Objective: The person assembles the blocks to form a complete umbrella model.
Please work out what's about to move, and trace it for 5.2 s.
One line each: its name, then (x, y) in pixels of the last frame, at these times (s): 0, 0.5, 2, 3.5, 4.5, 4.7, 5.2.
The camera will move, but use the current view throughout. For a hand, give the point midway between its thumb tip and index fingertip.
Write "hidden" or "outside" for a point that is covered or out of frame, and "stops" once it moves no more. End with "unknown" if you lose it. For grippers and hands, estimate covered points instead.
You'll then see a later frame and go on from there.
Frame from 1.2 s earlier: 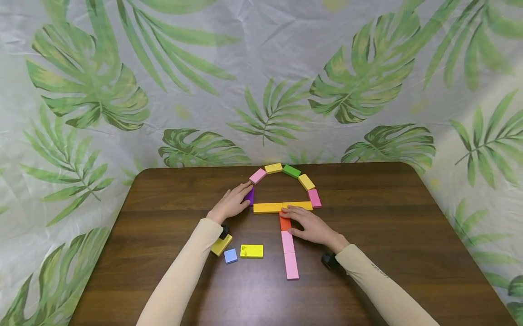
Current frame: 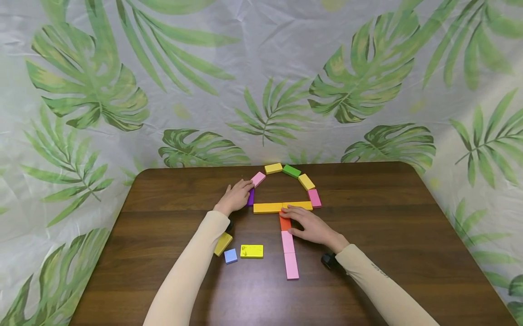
left hand: (256, 188) (262, 184) (274, 181) (290, 178) (289, 178) (282, 176) (278, 177)

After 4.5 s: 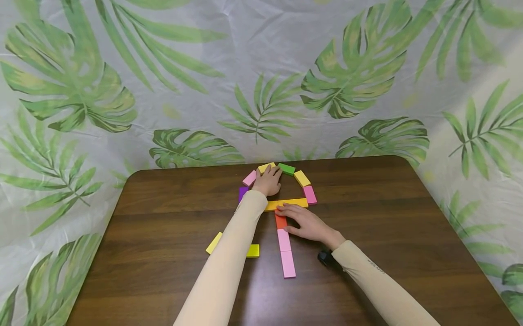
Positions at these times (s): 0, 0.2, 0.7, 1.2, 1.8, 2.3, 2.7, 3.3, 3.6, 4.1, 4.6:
bright yellow printed block: (253, 250) (253, 250) (253, 250) (253, 250) (253, 250) (253, 250) (253, 250) (253, 250) (253, 250) (249, 252) (254, 263)
left hand: (284, 176) (276, 174) (272, 175) (264, 175) unknown

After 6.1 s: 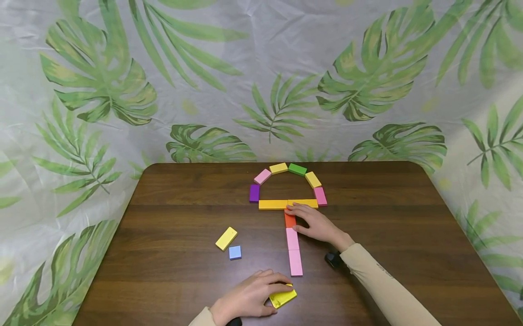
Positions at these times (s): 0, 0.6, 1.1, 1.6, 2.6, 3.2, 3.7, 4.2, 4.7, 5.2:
pale yellow block: (226, 238) (226, 238) (226, 238) (226, 238) (226, 238) (226, 238) (227, 240) (226, 241) (221, 243) (229, 251)
left hand: (289, 297) (296, 294) (295, 289) (295, 289) (293, 292) (275, 272) (237, 241) (235, 239) (230, 242) (238, 250)

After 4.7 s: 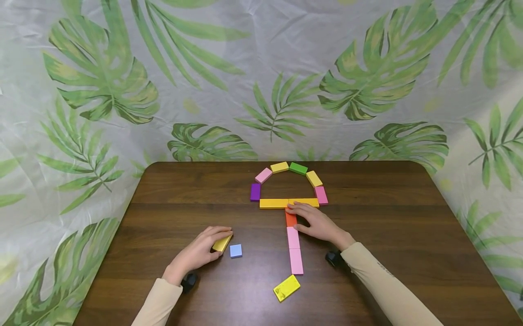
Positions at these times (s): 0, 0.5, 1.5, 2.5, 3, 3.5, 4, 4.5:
pale yellow block: (222, 242) (230, 249) (259, 278) (256, 283) (255, 292) (260, 292) stops
left hand: (231, 240) (238, 248) (264, 276) (262, 279) (261, 288) (265, 286) stops

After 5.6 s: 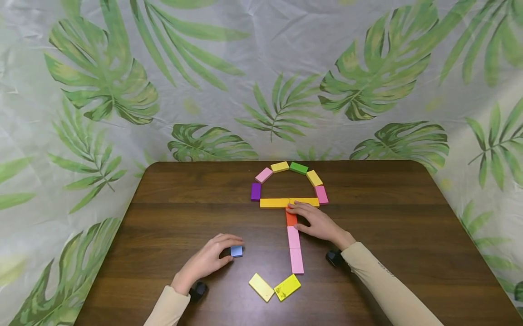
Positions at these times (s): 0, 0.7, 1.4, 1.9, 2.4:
small blue square block: (237, 251) (241, 260) (248, 270) stops
left hand: (243, 249) (248, 259) (255, 271) (256, 273) (258, 274)

